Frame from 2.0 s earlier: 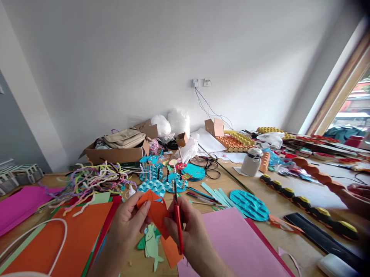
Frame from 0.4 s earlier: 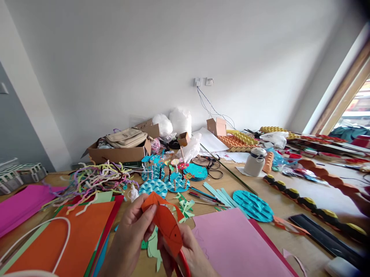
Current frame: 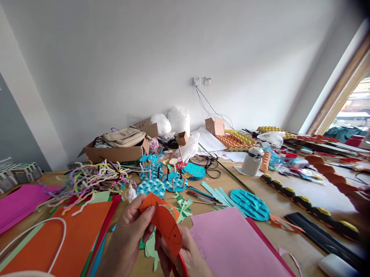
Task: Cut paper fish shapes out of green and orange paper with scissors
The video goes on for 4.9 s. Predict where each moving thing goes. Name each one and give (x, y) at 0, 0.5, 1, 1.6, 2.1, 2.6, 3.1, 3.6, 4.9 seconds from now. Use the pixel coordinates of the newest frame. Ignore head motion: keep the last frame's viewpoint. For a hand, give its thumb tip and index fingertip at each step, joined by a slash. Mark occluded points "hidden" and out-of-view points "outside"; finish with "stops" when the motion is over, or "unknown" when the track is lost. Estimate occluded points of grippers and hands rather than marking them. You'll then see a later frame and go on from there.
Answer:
orange paper fish: (164, 222) (165, 221) (166, 221) (166, 221) (167, 223) (167, 224) (167, 228) (165, 229) (169, 232)
left hand: (160, 204)/(154, 211) (159, 204)/(155, 211) (159, 204)/(155, 210) (157, 203)/(154, 212) (158, 205)/(155, 212) (156, 206)/(155, 214) (158, 205)/(157, 215) (156, 204)/(155, 216) (156, 206)/(155, 220)
right hand: (160, 231)/(158, 255) (160, 240)/(159, 253) (161, 236)/(155, 243) (161, 236)/(162, 249) (159, 237)/(151, 241) (156, 243)/(152, 245) (154, 244)/(150, 245) (158, 239)/(149, 249) unknown

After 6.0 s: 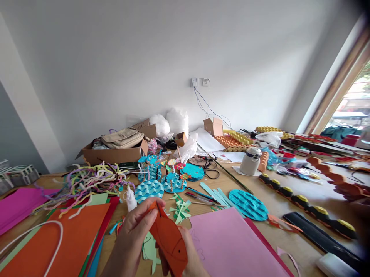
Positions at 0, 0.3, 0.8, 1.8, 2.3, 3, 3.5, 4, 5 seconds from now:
red-handled scissors: hidden (161, 209) (174, 262) (218, 242) (204, 198) (196, 191) (203, 190) (185, 195) (171, 240)
orange paper fish: (168, 236) (170, 237) (163, 226) (178, 203) (178, 222) (167, 209) (171, 191) (147, 203) (132, 203)
left hand: (159, 209)/(162, 213) (161, 209)/(167, 213) (157, 203)/(155, 204) (175, 189)/(175, 186) (184, 204)/(174, 209) (162, 189)/(171, 196) (145, 182)/(149, 183) unknown

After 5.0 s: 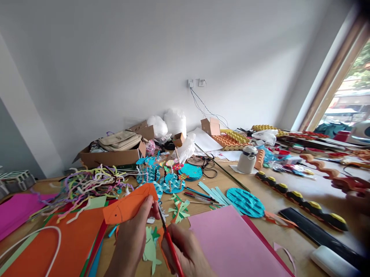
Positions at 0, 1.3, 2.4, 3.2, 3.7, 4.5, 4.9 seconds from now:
left hand: (152, 195)/(154, 205) (155, 198)/(157, 210) (158, 199)/(160, 211) (157, 200)/(159, 213) (159, 200)/(159, 208) (157, 202)/(155, 215) (155, 207)/(157, 219)
right hand: (160, 235)/(171, 253) (164, 230)/(172, 244) (167, 233)/(173, 245) (161, 229)/(174, 246) (166, 233)/(176, 249) (165, 234)/(177, 250) (163, 235)/(175, 253)

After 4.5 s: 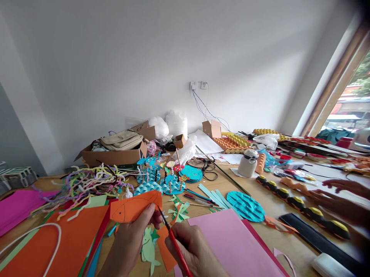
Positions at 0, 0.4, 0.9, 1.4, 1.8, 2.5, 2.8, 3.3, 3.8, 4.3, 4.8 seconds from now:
red-handled scissors: (172, 237) (173, 240) (173, 240) (174, 242) (175, 242) (174, 243) (175, 243) (177, 241) (183, 245) (191, 227) (182, 217)
orange paper fish: (135, 208) (137, 209) (138, 208) (138, 209) (140, 209) (141, 210) (142, 210) (147, 210) (154, 237) (162, 230) (163, 221)
left hand: (159, 203)/(157, 215) (157, 207)/(158, 219) (157, 206)/(158, 218) (155, 207)/(158, 223) (155, 210)/(159, 222) (155, 211)/(158, 223) (157, 211)/(158, 224) (135, 196)/(145, 195) (158, 220)/(163, 222) (161, 207)/(161, 217) (163, 203)/(165, 208)
right hand: (165, 235)/(177, 251) (164, 235)/(175, 254) (165, 237)/(179, 253) (166, 240)/(176, 257) (166, 239)/(179, 258) (167, 242)/(180, 258) (168, 241)/(180, 256) (173, 240)/(185, 253) (182, 243)/(193, 255) (179, 221)/(187, 236) (168, 218)/(173, 219)

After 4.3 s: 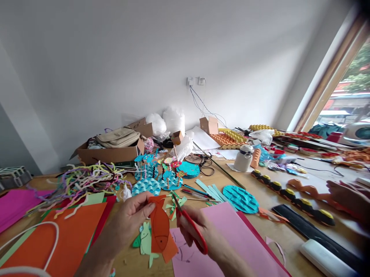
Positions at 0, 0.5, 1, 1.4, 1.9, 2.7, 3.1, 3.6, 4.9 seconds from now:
red-handled scissors: (187, 220) (179, 210) (179, 230) (177, 232) (178, 233) (179, 235) (179, 235) (179, 236) (179, 240)
orange paper fish: (160, 223) (160, 215) (154, 224) (153, 223) (156, 227) (158, 230) (159, 232) (158, 234) (157, 235)
left hand: (158, 202)/(158, 211) (160, 198)/(162, 202) (158, 200)/(158, 206) (157, 199)/(159, 206) (163, 202)/(158, 214) unknown
right hand: (176, 215)/(183, 228) (165, 212)/(170, 213) (172, 229)/(181, 239) (170, 233)/(178, 242) (167, 229)/(168, 246) (168, 229)/(172, 248) (171, 227)/(176, 251) (169, 230)/(179, 253) (168, 240)/(177, 255)

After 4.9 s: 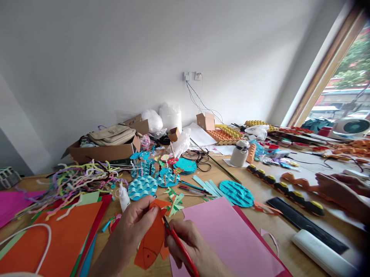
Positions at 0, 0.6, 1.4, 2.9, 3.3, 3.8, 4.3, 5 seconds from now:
red-handled scissors: (176, 238) (176, 238) (175, 238) (175, 238) (174, 239) (173, 240) (172, 239) (179, 222)
orange paper fish: (153, 235) (152, 236) (151, 237) (149, 235) (146, 238) (143, 243) (140, 244) (148, 232)
left hand: (162, 205)/(155, 219) (160, 205)/(157, 220) (159, 207)/(157, 221) (160, 208)/(154, 223) (157, 209)/(155, 224) (157, 212)/(153, 225) (157, 214)/(153, 226) (159, 206)/(163, 212)
right hand: (164, 238)/(174, 254) (165, 238)/(176, 252) (166, 238)/(175, 253) (167, 238)/(177, 252) (162, 235)/(177, 252) (163, 238)/(177, 249) (164, 237)/(177, 247) (168, 216)/(176, 230)

